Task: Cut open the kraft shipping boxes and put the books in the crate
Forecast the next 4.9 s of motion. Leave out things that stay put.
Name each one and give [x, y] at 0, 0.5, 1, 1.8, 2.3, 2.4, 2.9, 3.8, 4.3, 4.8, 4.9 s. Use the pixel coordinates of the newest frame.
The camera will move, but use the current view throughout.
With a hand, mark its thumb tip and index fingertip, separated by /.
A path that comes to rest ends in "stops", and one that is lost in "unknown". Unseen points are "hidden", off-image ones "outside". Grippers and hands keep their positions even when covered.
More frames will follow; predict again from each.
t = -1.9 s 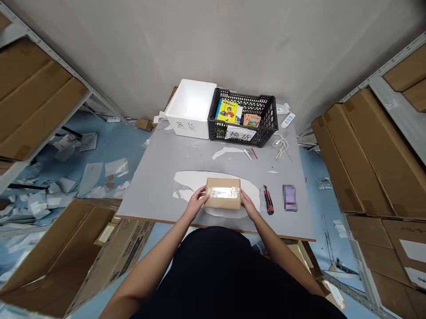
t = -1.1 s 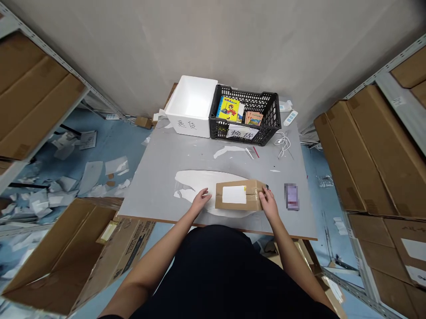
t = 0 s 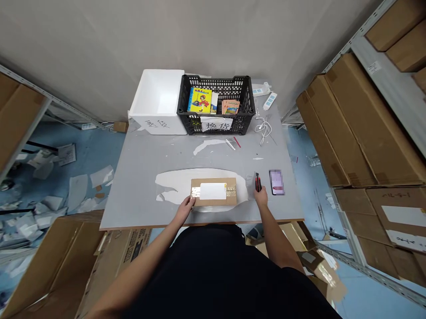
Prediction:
red and black utility knife: [258, 183] [233, 185] [206, 192] [205, 191] [206, 191] [206, 191] [214, 192] [245, 193] [250, 198] [266, 201] [262, 200]
left hand: [194, 198]/[195, 196] [197, 199]/[197, 195] [195, 200]/[195, 195] [194, 200]/[194, 195] [195, 199]/[195, 195] [194, 199]/[194, 195] [195, 199]/[195, 196] [196, 200]/[195, 196] [197, 200]/[197, 196] [197, 199]/[192, 193] [199, 199]/[190, 189]
right hand: [255, 190]/[257, 187] [236, 195]/[235, 182] [213, 195]/[202, 192] [215, 193]/[201, 191] [213, 192]/[202, 190] [213, 193]/[202, 191] [224, 192]/[211, 191] [261, 194]/[244, 193] [266, 199]/[248, 197] [275, 209]/[266, 198] [268, 209]/[262, 196]

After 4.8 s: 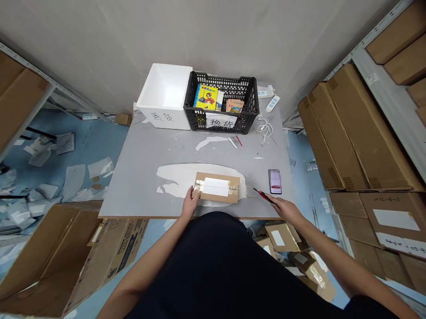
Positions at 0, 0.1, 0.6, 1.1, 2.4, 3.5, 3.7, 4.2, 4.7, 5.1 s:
red and black utility knife: [266, 197] [261, 196] [248, 194] [241, 185] [247, 195] [248, 200] [250, 203] [247, 197] [247, 195] [247, 203]
left hand: [199, 192]/[193, 185] [201, 191]/[192, 181] [214, 193]/[214, 176] [208, 186]/[209, 174] stops
right hand: [273, 205]/[265, 194] [267, 204]/[262, 193] [249, 200]/[250, 192] [241, 190]/[243, 182] [248, 200]/[248, 190] [250, 206]/[248, 195] [253, 207]/[250, 197] [250, 204]/[248, 194] [251, 203]/[248, 193] [247, 207]/[247, 198]

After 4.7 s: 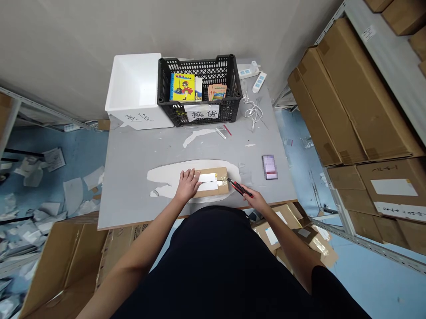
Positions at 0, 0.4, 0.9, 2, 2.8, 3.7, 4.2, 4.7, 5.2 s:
red and black utility knife: [239, 188] [239, 195] [237, 200] hidden [227, 167] [236, 185] stops
left hand: [200, 183]/[199, 173] [200, 183]/[199, 173] [200, 183]/[200, 173] [195, 196]/[192, 188] [188, 193]/[177, 181] [201, 185]/[199, 173] [206, 198]/[203, 179] [206, 195]/[202, 177] [205, 194]/[201, 176]
right hand: [243, 196]/[241, 186] [239, 201]/[239, 190] [237, 206]/[237, 194] unknown

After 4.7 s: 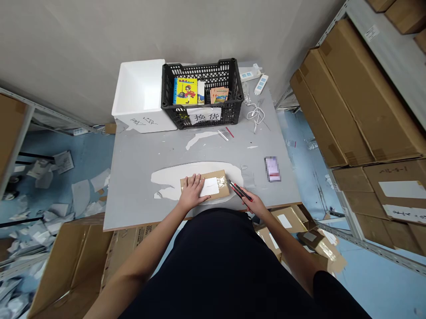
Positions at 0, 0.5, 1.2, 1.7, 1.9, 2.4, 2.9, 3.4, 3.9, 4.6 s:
red and black utility knife: [238, 191] [238, 187] [238, 188] [240, 190] [240, 193] [241, 203] [238, 192] [237, 193] [238, 201] [249, 177]
right hand: [242, 197]/[240, 187] [241, 193]/[239, 184] [243, 196]/[240, 186] [245, 199]/[241, 188] [245, 200]/[241, 188] [246, 208]/[243, 196] [243, 196]/[242, 186] [243, 200]/[241, 189] [243, 207]/[241, 194] [249, 181]/[252, 177]

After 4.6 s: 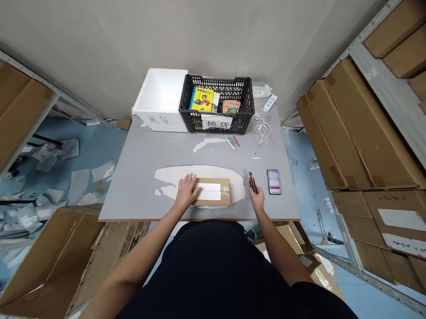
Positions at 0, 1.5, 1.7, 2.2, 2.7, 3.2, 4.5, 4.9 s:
small kraft shipping box: [208, 191] [211, 173] [210, 172] [210, 186] stops
red and black utility knife: [253, 183] [238, 174] [238, 174] [238, 174] [248, 183] [216, 180] [166, 187] [172, 187]
left hand: [200, 188]/[197, 176] [193, 164]/[195, 164] [192, 158]/[195, 161] [191, 187]/[190, 182] [192, 191]/[189, 186] stops
right hand: [250, 189]/[254, 186] [229, 163]/[229, 161] [231, 159]/[227, 159] [233, 188]/[235, 181] [249, 192]/[253, 187] [234, 189]/[234, 179] [210, 186]/[197, 182] [213, 187]/[201, 183]

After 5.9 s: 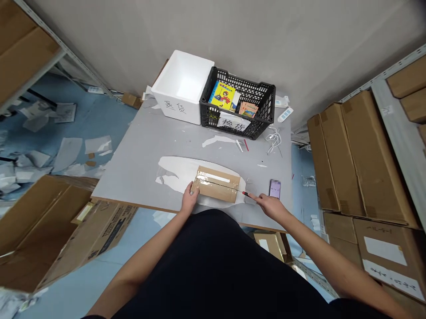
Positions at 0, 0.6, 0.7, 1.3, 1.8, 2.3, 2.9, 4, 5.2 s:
red and black utility knife: [251, 196] [251, 196] [249, 195] [251, 197] [251, 200] [250, 202] [249, 209] [233, 164] hidden
left hand: [198, 187]/[193, 181] [215, 198]/[218, 180] [217, 198]/[220, 180] [217, 188]/[220, 175] [218, 188]/[220, 175] unknown
right hand: [262, 203]/[249, 194] [251, 203]/[251, 193] [249, 202]/[249, 193] [250, 204]/[249, 194] [251, 209]/[249, 197] [251, 210]/[249, 199] [250, 218]/[249, 206] [232, 167]/[230, 167] unknown

